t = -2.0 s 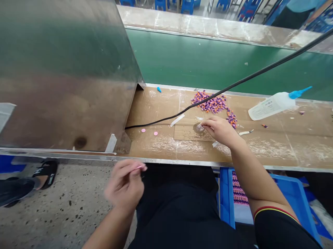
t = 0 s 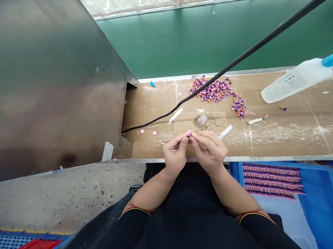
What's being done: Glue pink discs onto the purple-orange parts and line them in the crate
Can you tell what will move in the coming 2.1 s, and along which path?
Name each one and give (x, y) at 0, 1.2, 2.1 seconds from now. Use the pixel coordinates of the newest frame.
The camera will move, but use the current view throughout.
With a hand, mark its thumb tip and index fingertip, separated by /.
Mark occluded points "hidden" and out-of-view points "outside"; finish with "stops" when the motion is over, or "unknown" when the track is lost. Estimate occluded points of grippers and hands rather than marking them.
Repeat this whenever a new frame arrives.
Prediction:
pink disc: (189, 134) (238, 137) (304, 198)
purple-orange part: (190, 135) (240, 137) (306, 198)
right hand: (193, 138)/(189, 135) (240, 138)/(236, 132) (299, 191)/(302, 197)

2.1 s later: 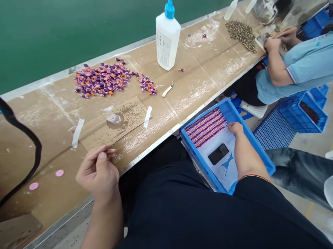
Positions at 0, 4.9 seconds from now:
left hand: (106, 152)/(105, 148) outside
right hand: (224, 123)/(227, 126) (98, 103)/(109, 96)

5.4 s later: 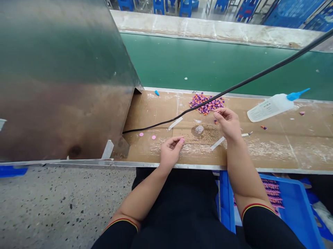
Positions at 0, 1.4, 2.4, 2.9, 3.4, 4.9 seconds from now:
pink disc: (183, 140) (180, 140) (181, 140) (179, 139) (180, 140) (241, 151)
purple-orange part: hidden (200, 129) (184, 143) (181, 140) (181, 141) (242, 151)
left hand: (185, 139)/(184, 139) (182, 142)/(182, 140) (182, 140)/(181, 139) (178, 140)/(177, 140) (179, 141)/(179, 140) (184, 142)/(183, 139)
right hand: (212, 113)/(215, 114) (202, 129)/(200, 131) (186, 144)/(184, 143) (182, 142)/(178, 140) (183, 141)/(179, 141) (246, 153)/(244, 152)

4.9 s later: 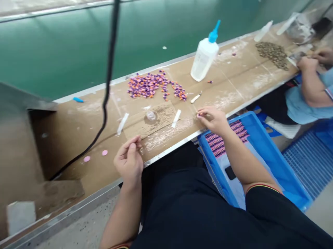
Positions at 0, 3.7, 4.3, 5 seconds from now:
purple-orange part: hidden (150, 114) (150, 116) (129, 160)
right hand: (202, 116)/(201, 115) (151, 112)/(151, 115) (151, 115)/(152, 118) (128, 161)/(130, 160)

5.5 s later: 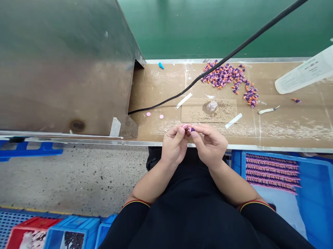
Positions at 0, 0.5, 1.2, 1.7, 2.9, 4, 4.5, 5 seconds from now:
pink disc: (186, 127) (188, 129) (192, 130) (215, 124) outside hidden hidden hidden
purple-orange part: (191, 129) (191, 129) (194, 131) (218, 125) outside hidden hidden hidden
left hand: (184, 128)/(186, 127) (186, 131)/(187, 128) (192, 136)/(193, 132) (189, 133)/(188, 122) (208, 131)/(210, 131) (216, 130)/(212, 129) stops
right hand: (192, 132)/(190, 130) (192, 132)/(188, 130) (195, 134)/(192, 133) (218, 129)/(214, 128) (331, 175)/(330, 178) unknown

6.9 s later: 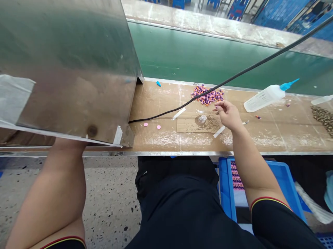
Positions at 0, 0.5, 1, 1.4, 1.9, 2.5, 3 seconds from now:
pink disc: hidden hidden (80, 165) (111, 161) (154, 159) (187, 135) (191, 135)
purple-orange part: (215, 108) (207, 114) (205, 115) (202, 114) (206, 113) (193, 137) (193, 137)
right hand: (215, 107)/(214, 107) (208, 115)/(205, 115) (206, 115)/(203, 117) (206, 115)/(205, 120) (209, 113)/(206, 116) (194, 138)/(193, 137) (195, 139)/(193, 137)

